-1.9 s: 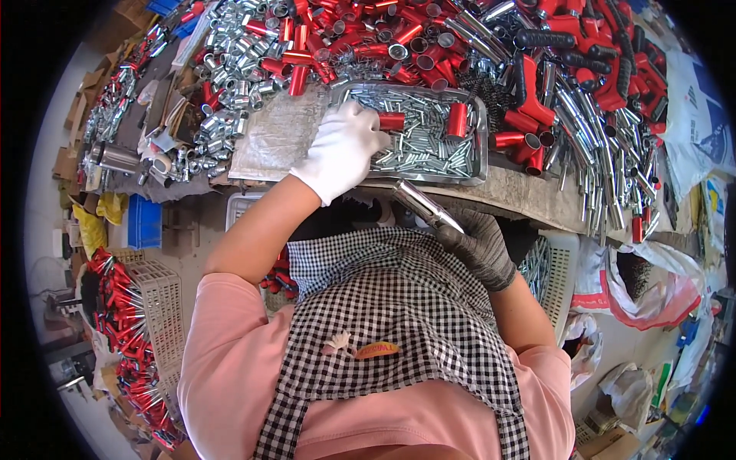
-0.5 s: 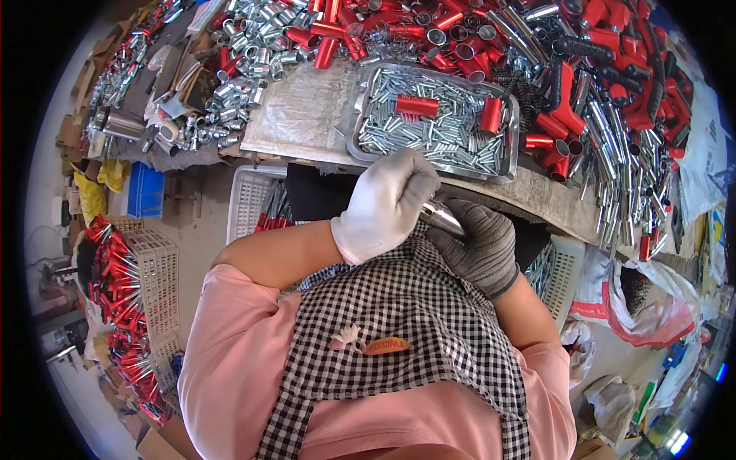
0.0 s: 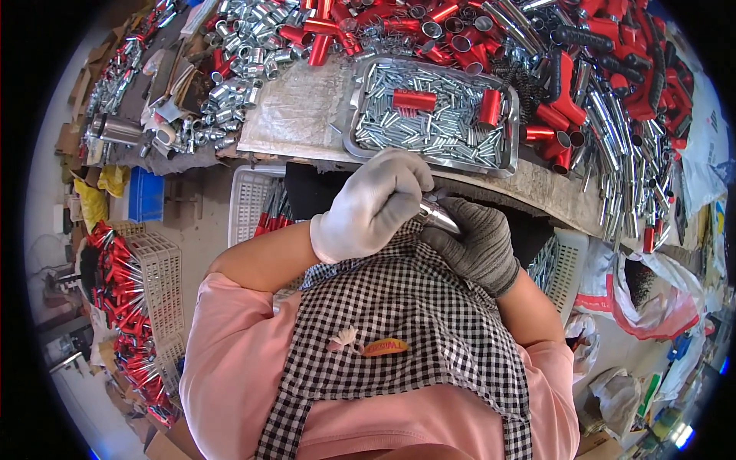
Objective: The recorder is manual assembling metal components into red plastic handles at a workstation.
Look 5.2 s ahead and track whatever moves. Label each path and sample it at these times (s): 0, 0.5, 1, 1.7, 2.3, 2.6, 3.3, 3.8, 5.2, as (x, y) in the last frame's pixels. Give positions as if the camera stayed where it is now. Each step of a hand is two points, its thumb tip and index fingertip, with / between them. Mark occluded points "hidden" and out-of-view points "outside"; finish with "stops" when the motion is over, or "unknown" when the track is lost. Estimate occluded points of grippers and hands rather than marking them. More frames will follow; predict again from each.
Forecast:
shiny steel barrel tube: (436, 215) (432, 223) (427, 224) (468, 183) (466, 183) (454, 176) (434, 188) (384, 238) hidden
red metal sleeve: (414, 100) (414, 100) (414, 100) (414, 100) (424, 94) (425, 103) (415, 141) (384, 168) (428, 188)
left hand: (421, 197)/(412, 199) (410, 227)/(415, 207) (405, 237)/(413, 207) (448, 173)/(489, 118) (412, 95)/(431, 73) (418, 102)/(426, 73) (415, 139)/(422, 100) (415, 176)/(425, 158) (421, 207)/(418, 185)
right hand: (425, 237)/(433, 208) (418, 239)/(428, 211) (442, 243)/(451, 203) (482, 233)/(481, 191) (480, 231)/(475, 196) (476, 225)/(458, 199) (436, 220)/(430, 189) (464, 188)/(465, 168) (458, 183)/(450, 155)

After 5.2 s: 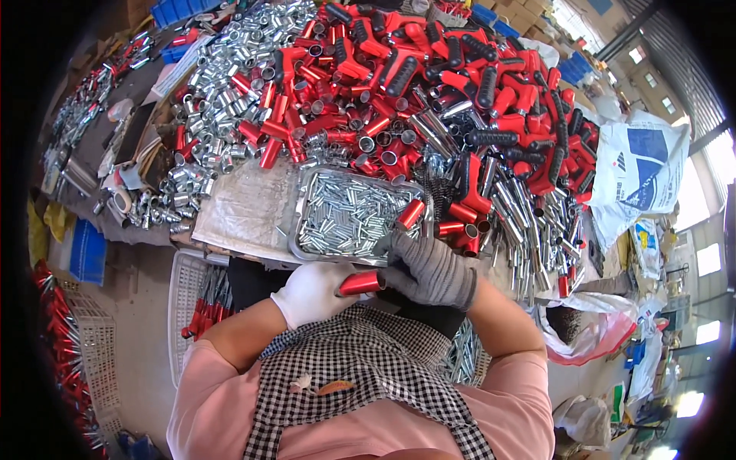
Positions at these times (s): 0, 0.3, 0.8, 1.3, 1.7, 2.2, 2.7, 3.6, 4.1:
shiny steel barrel tube: hidden hidden hidden hidden (252, 277) (281, 344) (264, 229) (255, 264) hidden
red metal sleeve: (360, 283) (357, 283) (353, 289) (331, 282) (340, 288) (350, 338) (348, 288) (344, 297) (358, 313)
red and black plastic pistol-grip handle: (471, 187) (471, 187) (468, 162) (490, 217) (423, 290) (408, 317) (395, 320) (396, 314) (410, 314)
dark coil spring: hidden hidden (386, 276) (358, 277) (370, 289) hidden hidden hidden hidden
left hand: (355, 298)/(351, 280) (365, 311)/(365, 294) (352, 305)/(346, 290) (331, 295)/(328, 281) (315, 292)/(316, 278) (334, 365)/(329, 357) (325, 266)/(331, 256) (320, 296)/(318, 282) (332, 323)/(325, 313)
right hand: (386, 279)/(379, 257) (366, 289)/(359, 247) (459, 176)/(479, 151) (498, 228)/(482, 182) (421, 307)/(408, 271) (404, 336)/(383, 334) (392, 298)/(363, 297) (380, 321)/(370, 298) (396, 320)/(384, 292)

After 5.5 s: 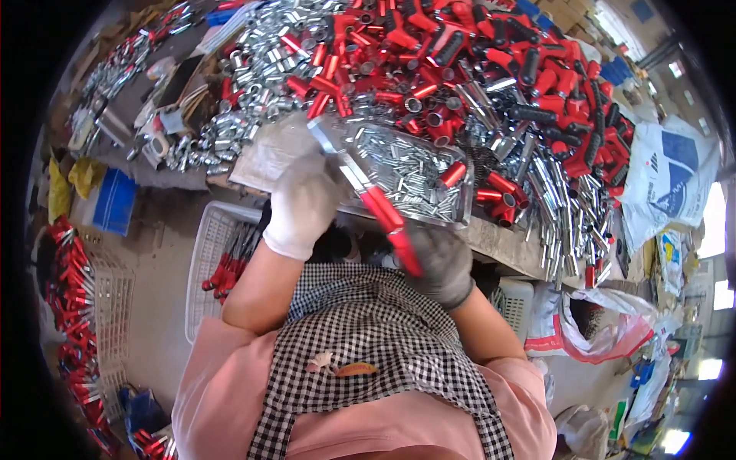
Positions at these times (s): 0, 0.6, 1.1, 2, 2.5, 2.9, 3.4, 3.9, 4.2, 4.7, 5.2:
shiny steel barrel tube: (342, 161) (353, 166) (369, 237) (358, 239) (330, 218) (325, 222) (333, 226) (356, 245) (353, 248) stops
red metal sleeve: (382, 208) (346, 236) hidden hidden hidden hidden hidden hidden hidden hidden hidden
red and black plastic pistol-grip handle: (408, 254) (363, 258) (317, 269) hidden hidden hidden hidden (290, 257) stops
thin steel rod: hidden hidden hidden (360, 227) (345, 209) (341, 212) (359, 211) hidden hidden hidden hidden
silver metal nozzle cap: hidden hidden hidden hidden hidden hidden (354, 164) (383, 237) (380, 240) (375, 241) (373, 247)
left hand: (335, 153)/(337, 138) (371, 197)/(358, 208) (371, 254)/(371, 258) (370, 262)/(376, 227) (340, 232)/(343, 206) (340, 233)/(338, 216) (340, 242)/(348, 217) (370, 262)/(365, 239) stops
right hand: (402, 252)/(407, 226) (385, 262)/(386, 212) (516, 168)/(511, 161) (364, 228)/(354, 216) (323, 156)/(308, 135) (268, 100)/(282, 87) (353, 177)/(343, 145) (375, 243)/(373, 184) (396, 229)/(392, 178) (379, 248)/(376, 199) (377, 268)/(369, 231)

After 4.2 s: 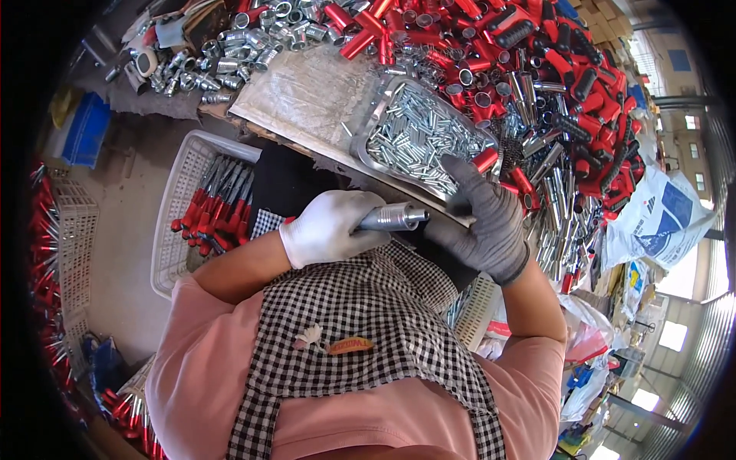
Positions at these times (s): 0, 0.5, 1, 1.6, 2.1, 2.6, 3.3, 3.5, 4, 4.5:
shiny steel barrel tube: (368, 220) (369, 223) (370, 225) (365, 229) (359, 233) hidden hidden hidden hidden (361, 210)
red and black plastic pistol-grip handle: (289, 221) (292, 223) (295, 222) (319, 222) (445, 283) (401, 257) hidden hidden hidden (443, 254)
silver metal nozzle cap: (401, 216) (401, 220) (396, 225) (404, 229) (268, 192) hidden hidden hidden hidden hidden
left hand: (383, 242)/(382, 215) (382, 242)/(385, 214) (384, 241)/(383, 216) (396, 233)/(413, 200) (358, 223)/(366, 228) (401, 228)/(409, 234) (376, 238)/(378, 232) (377, 234)/(377, 231) (373, 238)/(371, 237) (353, 179)/(372, 178)
right hand: (432, 214)/(446, 159) (412, 233)/(419, 177) (401, 251)/(400, 210) (365, 240)/(371, 226) (454, 255)/(402, 236) (402, 238)/(396, 234) (397, 191)/(398, 175) (413, 167)/(415, 152) (411, 197)/(408, 184) (423, 269)/(408, 251)

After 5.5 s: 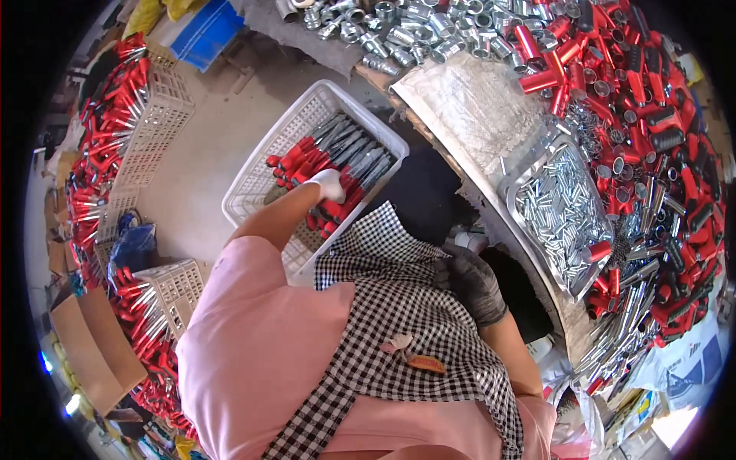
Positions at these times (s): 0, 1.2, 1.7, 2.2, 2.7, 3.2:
left hand: (342, 199)/(339, 190) (340, 186)/(342, 187) (332, 181)/(323, 177) (496, 130)/(503, 122) (616, 122)/(609, 110) (628, 109)/(622, 97)
right hand: (461, 260)/(445, 245) (474, 276)/(475, 258) (539, 286)/(542, 262) (555, 261)/(568, 233) (555, 279)/(571, 257) (552, 290)/(568, 272)

